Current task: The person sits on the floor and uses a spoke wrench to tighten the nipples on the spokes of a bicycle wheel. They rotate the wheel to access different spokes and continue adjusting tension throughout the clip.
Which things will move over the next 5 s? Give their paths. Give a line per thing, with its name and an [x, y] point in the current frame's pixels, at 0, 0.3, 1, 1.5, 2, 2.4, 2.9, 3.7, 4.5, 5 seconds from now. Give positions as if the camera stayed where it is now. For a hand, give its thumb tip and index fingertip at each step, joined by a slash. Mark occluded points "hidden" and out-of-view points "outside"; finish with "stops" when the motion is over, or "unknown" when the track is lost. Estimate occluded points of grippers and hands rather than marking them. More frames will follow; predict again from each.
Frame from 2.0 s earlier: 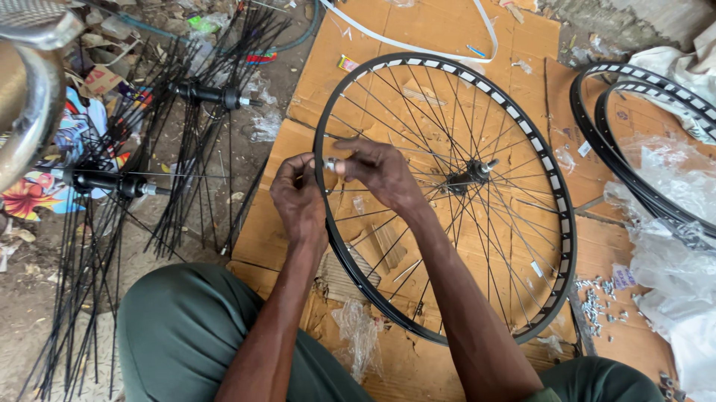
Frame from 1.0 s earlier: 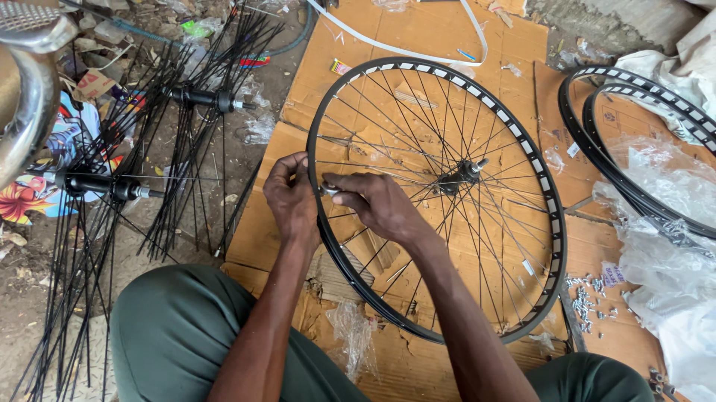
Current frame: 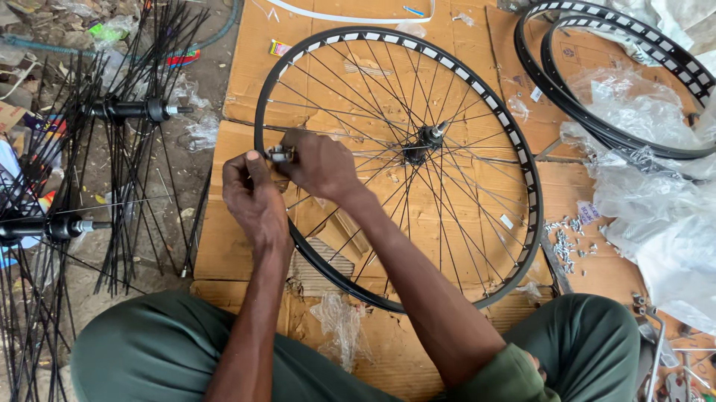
round silver spoke wrench: [280, 155] [280, 153] [282, 150] [284, 153] [287, 152] [284, 136] [292, 164] [284, 158] [284, 158] [286, 153]
left hand: [252, 153]/[259, 161] [253, 153]/[263, 165] [254, 151]/[265, 164] [251, 153]/[270, 164] [251, 152]/[270, 166] [248, 146]/[270, 163] [255, 151]/[267, 170] [259, 153]/[264, 157] [254, 153]/[264, 147] [252, 155]/[258, 155]
right hand: [280, 167]/[289, 147] [278, 163]/[294, 141] [277, 162]/[286, 145] [282, 170]/[290, 152] [286, 147]/[294, 147] [286, 147]/[291, 135] [292, 173]/[282, 162] [291, 174]/[293, 160] [283, 170]/[293, 151] [286, 165]/[296, 151]

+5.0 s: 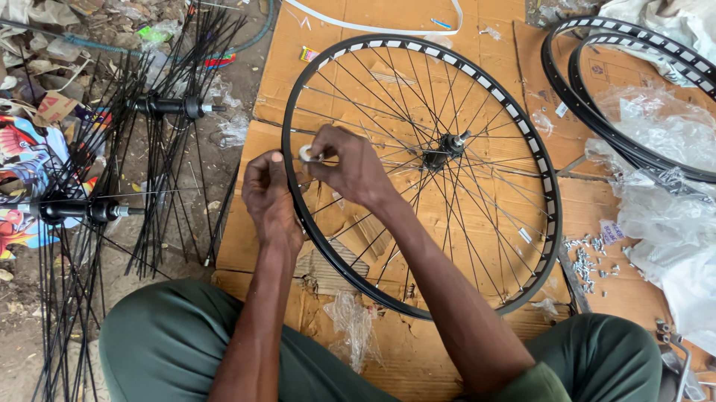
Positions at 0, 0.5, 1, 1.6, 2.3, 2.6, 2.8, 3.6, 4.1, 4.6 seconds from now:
round silver spoke wrench: [310, 154] [324, 173] [324, 171] [324, 172] [323, 171] [322, 171] [322, 171] [323, 164] [306, 151] [306, 150]
left hand: [277, 154]/[282, 155] [281, 158]/[280, 155] [280, 157]/[280, 153] [281, 156]/[280, 152] [281, 158]/[281, 153] [280, 155]/[282, 151] [281, 156]/[281, 152] [279, 149]/[282, 140] [282, 159]/[292, 149] [278, 158]/[291, 157]
right hand: [309, 166]/[319, 153] [325, 194]/[319, 160] [323, 193]/[319, 159] [323, 193]/[319, 159] [321, 193]/[319, 160] [321, 193]/[318, 159] [321, 192]/[319, 160] [322, 184]/[317, 152] [311, 164]/[299, 137] [309, 158]/[317, 138]

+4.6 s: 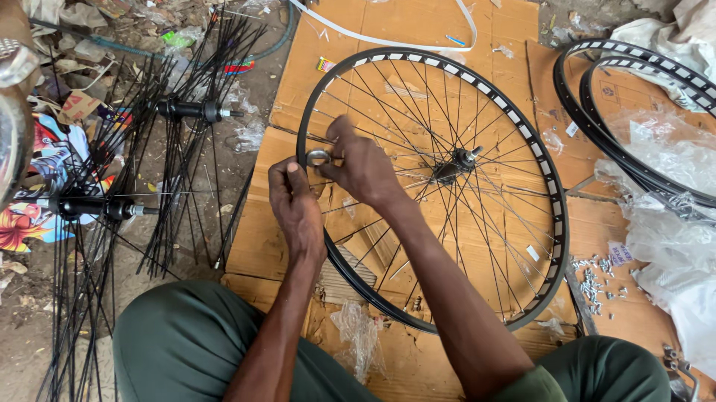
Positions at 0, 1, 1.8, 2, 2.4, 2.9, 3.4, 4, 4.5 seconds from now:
round silver spoke wrench: [318, 157] [319, 157] [326, 155] [335, 177] [322, 182] [322, 167] [342, 171] stops
left hand: [290, 165]/[303, 164] [289, 163]/[304, 163] [286, 162]/[300, 170] [281, 163]/[298, 191] [286, 160]/[301, 188] [290, 166]/[295, 170] [292, 166]/[294, 165] stops
right hand: [321, 166]/[329, 147] [315, 170]/[322, 153] [323, 169]/[330, 149] [334, 191]/[332, 161] [326, 192]/[323, 178] [319, 183]/[330, 170] [337, 187]/[346, 174] [335, 183]/[348, 166] [332, 184]/[347, 152]

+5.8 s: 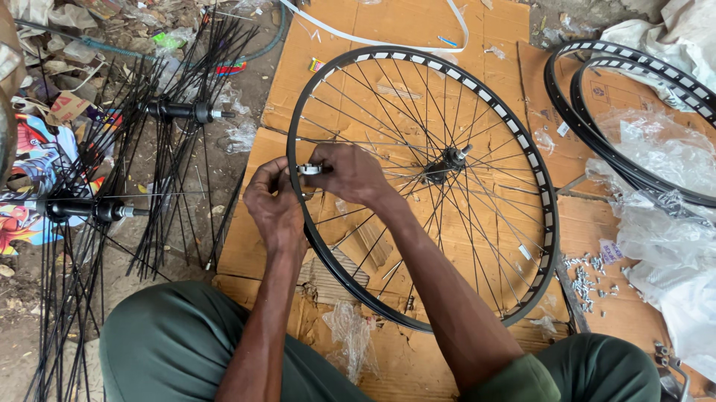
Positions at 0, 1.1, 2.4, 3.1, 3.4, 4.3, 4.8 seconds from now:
round silver spoke wrench: [310, 170] [310, 169] [321, 162] [316, 193] [317, 193] [314, 184] [311, 145]
right hand: [308, 185]/[316, 169] [309, 184]/[316, 160] [315, 183]/[324, 155] [311, 209]/[319, 187] [314, 211]/[321, 186] [314, 186]/[319, 178] [308, 155]/[324, 139]

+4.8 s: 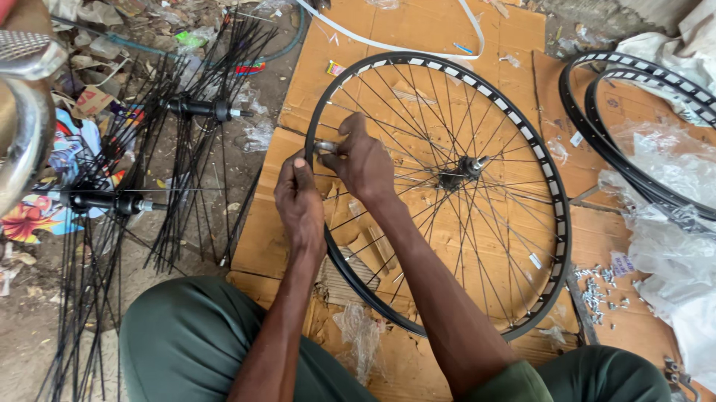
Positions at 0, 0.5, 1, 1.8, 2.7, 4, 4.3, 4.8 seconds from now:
round silver spoke wrench: [326, 146] [324, 148] [325, 147] [326, 168] [321, 166] [328, 171] stops
left hand: [298, 158]/[313, 156] [297, 159]/[312, 154] [300, 159]/[312, 154] [302, 159]/[310, 176] stops
right hand: [322, 156]/[338, 141] [321, 162]/[339, 149] [321, 160]/[333, 156] [324, 183]/[321, 169] [328, 178]/[331, 172] [325, 183]/[335, 176] [322, 177]/[333, 169] [327, 181]/[334, 172]

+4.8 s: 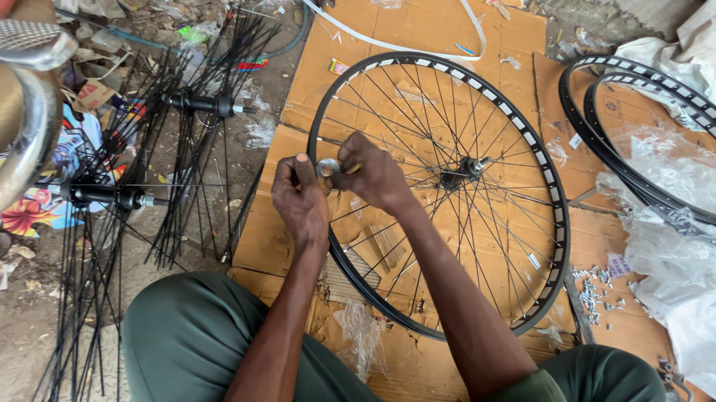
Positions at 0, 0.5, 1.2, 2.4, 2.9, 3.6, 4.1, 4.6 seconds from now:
round silver spoke wrench: [328, 168] [328, 170] [326, 167] [342, 190] [329, 189] stops
left hand: [300, 152]/[311, 171] [300, 155]/[310, 173] [299, 155]/[311, 174] [275, 152]/[304, 199] stops
right hand: [328, 179]/[335, 170] [325, 180]/[333, 171] [321, 174]/[329, 165] [342, 200]/[336, 175] [326, 202]/[333, 178] [328, 207]/[330, 183] [327, 204]/[333, 181] [325, 200]/[332, 179]

